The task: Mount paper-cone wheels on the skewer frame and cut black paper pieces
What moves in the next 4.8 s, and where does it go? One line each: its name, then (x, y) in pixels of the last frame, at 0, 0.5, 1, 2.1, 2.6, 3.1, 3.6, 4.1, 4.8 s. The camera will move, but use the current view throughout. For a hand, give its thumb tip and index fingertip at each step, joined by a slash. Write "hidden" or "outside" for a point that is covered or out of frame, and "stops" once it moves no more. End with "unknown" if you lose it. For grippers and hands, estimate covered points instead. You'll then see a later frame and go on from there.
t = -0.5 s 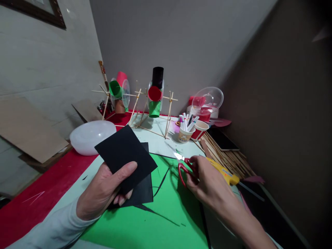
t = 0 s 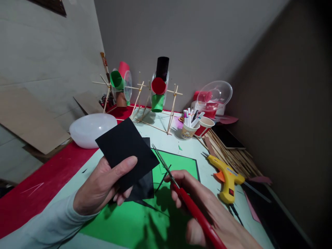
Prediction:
black paper piece: (127, 152) (134, 157) (131, 153) (133, 154) (134, 154) (134, 155) (137, 158) (139, 160) (139, 162)
red-handled scissors: (182, 194) (181, 194) (180, 195) (180, 195) (180, 196) (180, 197) (178, 196) (179, 198) (188, 185)
left hand: (142, 156)/(131, 173) (150, 163)/(141, 177) (146, 159)/(140, 174) (144, 161)/(135, 177) (147, 159)/(138, 174) (148, 161)/(139, 171) (150, 164)/(141, 175) (151, 164)/(140, 186) (150, 166)/(141, 185)
right hand: (175, 228)/(169, 182) (169, 223)/(165, 188) (169, 219)/(164, 188) (172, 198)/(168, 193) (175, 197)/(170, 193) (175, 199)/(173, 203) (168, 195)/(171, 199) (172, 196)/(180, 215) (175, 183)/(183, 194)

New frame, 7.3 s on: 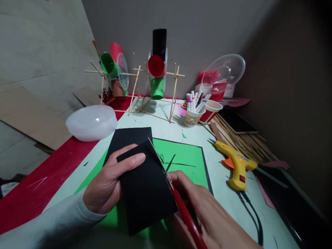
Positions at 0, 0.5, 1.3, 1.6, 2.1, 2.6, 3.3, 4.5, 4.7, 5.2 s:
black paper piece: (147, 187) (147, 188) (147, 187) (147, 190) (149, 192) (151, 193) (149, 194) (145, 165) stops
red-handled scissors: (174, 192) (174, 191) (174, 190) (174, 189) (175, 191) (175, 189) (180, 188) (216, 156) stops
thin black paper offcut: (170, 164) (170, 164) (170, 164) (170, 164) (170, 164) (170, 164) (170, 164) (170, 164) (170, 164) (166, 205)
left hand: (144, 155)/(136, 144) (143, 155)/(135, 144) (144, 156)/(134, 144) (144, 158)/(136, 145) (146, 159)/(138, 146) (147, 161)/(140, 149) (153, 165)/(145, 153) (147, 144)/(146, 143) stops
right hand: (172, 221)/(162, 192) (171, 204)/(160, 185) (171, 202)/(161, 192) (171, 200)/(163, 187) (171, 198)/(165, 197) (171, 191)/(168, 192) (167, 186)/(176, 197) (162, 154)/(160, 138) (163, 166)/(162, 144) outside/(162, 221)

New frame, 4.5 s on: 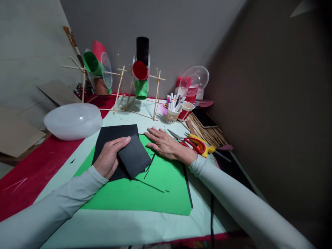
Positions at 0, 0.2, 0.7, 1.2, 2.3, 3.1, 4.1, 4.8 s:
black paper piece: (133, 156) (133, 156) (133, 155) (134, 152) (135, 152) (138, 154) (153, 157) (139, 140)
thin black paper offcut: (150, 166) (150, 166) (150, 177) hidden hidden hidden hidden hidden
left hand: (135, 137)/(134, 138) (134, 137)/(134, 138) (133, 137)/(133, 138) (132, 135)/(131, 136) (132, 137)/(132, 136) (130, 133)/(135, 135) (134, 150)/(143, 138) (136, 142)/(124, 158)
right hand: (147, 147)/(145, 134) (149, 157)/(147, 139) (166, 213)/(149, 194) unknown

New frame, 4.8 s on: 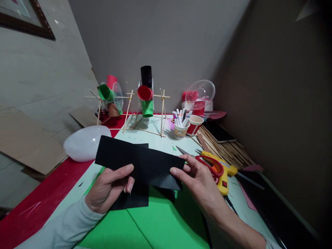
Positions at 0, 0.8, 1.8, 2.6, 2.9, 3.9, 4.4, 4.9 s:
black paper piece: (141, 163) (145, 194) (152, 191) (132, 168) (119, 157) (108, 149) stops
red-handled scissors: (205, 163) (205, 163) (205, 163) (193, 158) (194, 161) (154, 204) (157, 203) (157, 201)
left hand: (137, 166)/(125, 185) (118, 146)/(130, 150) (152, 177)/(142, 196) (137, 155)/(139, 159) (122, 146)/(125, 148) (110, 139)/(114, 139) (107, 140)/(111, 138) (108, 141)/(114, 138)
right hand: (170, 167)/(173, 161) (183, 156)/(181, 156) (160, 176)/(163, 188) (201, 163)/(199, 164) (206, 165)/(201, 165) (176, 212)/(150, 234) (177, 208)/(150, 234) (176, 204)/(148, 233)

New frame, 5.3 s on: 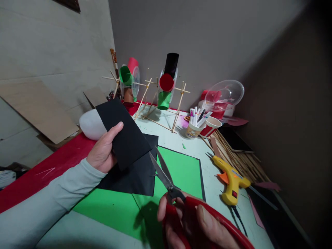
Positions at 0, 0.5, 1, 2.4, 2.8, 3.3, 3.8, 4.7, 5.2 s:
black paper piece: (123, 133) (135, 139) (130, 137) (137, 146) (138, 147) (140, 149) (142, 151) (148, 163) (150, 166)
red-handled scissors: (177, 196) (187, 194) (191, 196) (186, 197) (187, 198) (188, 200) (186, 199) (188, 194) (187, 194)
left hand: (123, 128)/(130, 126) (136, 135)/(143, 138) (131, 135)/(137, 136) (137, 138)/(140, 142) (134, 141)/(143, 141) (136, 143)/(142, 148) (140, 144)/(143, 152) (151, 150)/(148, 156) (154, 153)/(149, 160)
right hand: (203, 204)/(164, 221) (199, 179)/(162, 203) (199, 182)/(167, 208) (183, 183)/(162, 197) (184, 183)/(174, 203) (187, 183)/(187, 227) (183, 182)/(170, 190) (187, 182)/(163, 174) (186, 181)/(163, 170)

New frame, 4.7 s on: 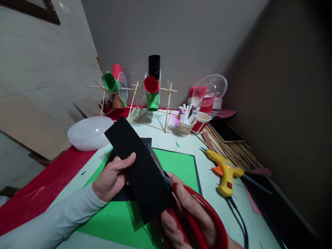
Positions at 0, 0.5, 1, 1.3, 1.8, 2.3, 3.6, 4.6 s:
black paper piece: (139, 167) (141, 171) (141, 174) (143, 176) (143, 180) (144, 180) (152, 191) (118, 141)
red-handled scissors: (177, 194) (177, 193) (177, 193) (177, 193) (177, 196) (174, 194) (188, 173) (166, 198)
left hand: (142, 153)/(139, 161) (144, 156)/(141, 164) (145, 157)/(142, 166) (146, 159)/(142, 165) (147, 161)/(148, 157) (145, 159)/(146, 158) (142, 159)/(148, 155) (117, 137)/(122, 130)
right hand: (176, 181)/(156, 176) (175, 180)/(157, 173) (176, 180)/(158, 168) (177, 179)/(159, 167) (179, 179)/(159, 165) (180, 177)/(159, 163) (172, 173)/(176, 163) (170, 203)/(153, 209)

